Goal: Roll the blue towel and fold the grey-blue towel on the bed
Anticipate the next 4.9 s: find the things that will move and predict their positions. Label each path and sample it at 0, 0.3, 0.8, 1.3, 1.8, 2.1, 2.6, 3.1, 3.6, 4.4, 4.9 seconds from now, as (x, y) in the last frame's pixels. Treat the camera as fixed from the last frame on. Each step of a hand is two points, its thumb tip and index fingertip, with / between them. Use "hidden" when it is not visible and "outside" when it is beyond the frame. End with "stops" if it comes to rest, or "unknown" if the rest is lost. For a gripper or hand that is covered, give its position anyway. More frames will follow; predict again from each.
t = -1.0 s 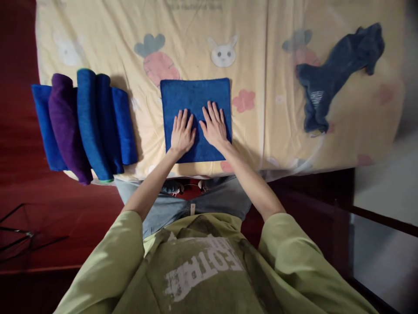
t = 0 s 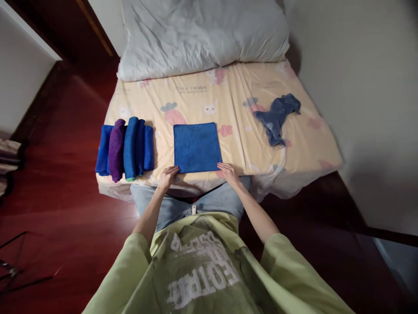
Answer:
left hand: (175, 174)/(181, 170) (175, 174)/(179, 171) (174, 166)/(175, 168) (174, 168)/(174, 168) (174, 166)/(174, 169) (175, 167)/(173, 167) (177, 173)/(180, 166) (174, 180)/(180, 176) (176, 174)/(177, 174) (174, 167)/(174, 167) (176, 172)/(179, 169)
right hand: (222, 170)/(214, 167) (224, 172)/(218, 168) (221, 161)/(222, 166) (220, 161)/(221, 164) (220, 161)/(221, 164) (220, 162)/(222, 161) (220, 169)/(215, 163) (224, 175)/(217, 172) (223, 173)/(219, 170) (220, 165)/(221, 169) (220, 171)/(216, 168)

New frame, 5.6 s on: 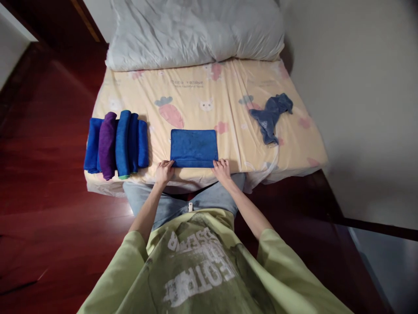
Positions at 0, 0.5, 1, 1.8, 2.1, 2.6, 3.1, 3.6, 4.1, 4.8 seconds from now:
small blue square towel: (194, 149) (195, 155) (195, 152) (195, 154) (195, 154) (195, 153) (195, 159) stops

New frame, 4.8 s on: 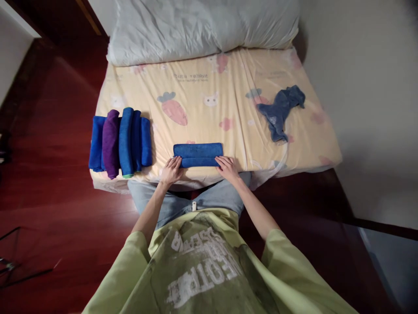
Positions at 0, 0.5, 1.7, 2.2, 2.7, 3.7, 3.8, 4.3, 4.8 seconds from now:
small blue square towel: (198, 156) (198, 161) (198, 159) (198, 158) (198, 153) (188, 156) (179, 153) (154, 146) (151, 144)
left hand: (181, 170)/(184, 158) (174, 173)/(180, 166) (175, 162)/(174, 159) (175, 166)/(179, 158) (175, 153)/(175, 149) (174, 175)/(176, 174) (169, 176)/(174, 174) (161, 169)/(166, 164) (158, 167)/(161, 162)
right hand: (217, 166)/(212, 159) (221, 171)/(215, 165) (218, 160)/(218, 154) (219, 163)/(215, 156) (216, 151)/(216, 148) (205, 146)/(200, 146) (193, 139)/(188, 139) (151, 128)/(149, 131) (156, 133)/(148, 131)

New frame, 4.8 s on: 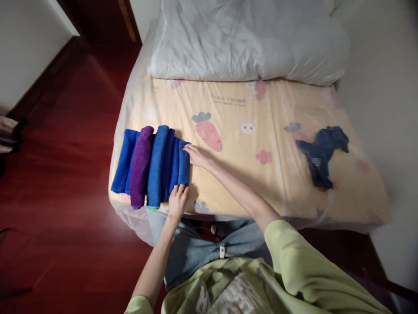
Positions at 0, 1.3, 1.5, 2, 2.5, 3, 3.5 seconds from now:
long grey-blue towel: (321, 152) (321, 152) (328, 150) (287, 186) (287, 199) (290, 217) (265, 237)
left hand: (189, 195)/(192, 188) (247, 196)/(244, 198) (247, 196)/(244, 198) (244, 211)/(244, 207) (237, 264)/(236, 253) (244, 296)/(257, 293) (205, 305)/outside
right hand: (191, 154)/(182, 149) (321, 192)/(327, 190) (325, 180)/(327, 179) (256, 239)/(251, 230) (245, 253)/(242, 254) (246, 306)/(247, 301) (238, 292)/(231, 294)

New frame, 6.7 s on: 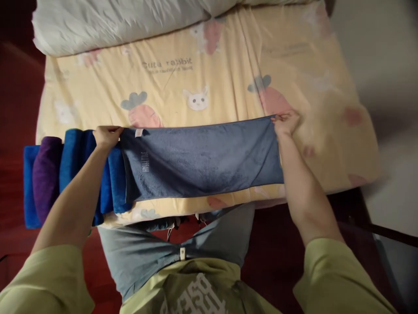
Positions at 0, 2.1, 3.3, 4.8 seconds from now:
long grey-blue towel: (202, 160) (209, 174) (203, 169) (203, 169)
left hand: (123, 129)/(118, 129) (141, 205)/(153, 196) (158, 147)/(146, 137) (143, 206)/(149, 202)
right hand: (276, 116)/(277, 114) (285, 186)/(286, 181) (258, 128)/(264, 120) (284, 190)/(275, 190)

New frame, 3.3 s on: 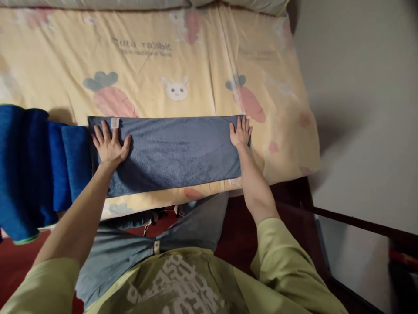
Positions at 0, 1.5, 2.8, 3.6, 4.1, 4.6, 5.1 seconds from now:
long grey-blue towel: (173, 153) (173, 153) (173, 153) (173, 153) (181, 156) (185, 158) (134, 174)
left hand: (130, 137)/(116, 125) (111, 202)/(119, 198) (120, 136)/(108, 125) (195, 217)/(193, 208) (193, 185)/(190, 196) (190, 191)/(188, 204) unknown
right hand: (232, 124)/(238, 117) (252, 180)/(245, 181) (236, 131)/(241, 123) (188, 117)/(187, 115) (176, 129)/(179, 123) (175, 120)/(181, 111) unknown

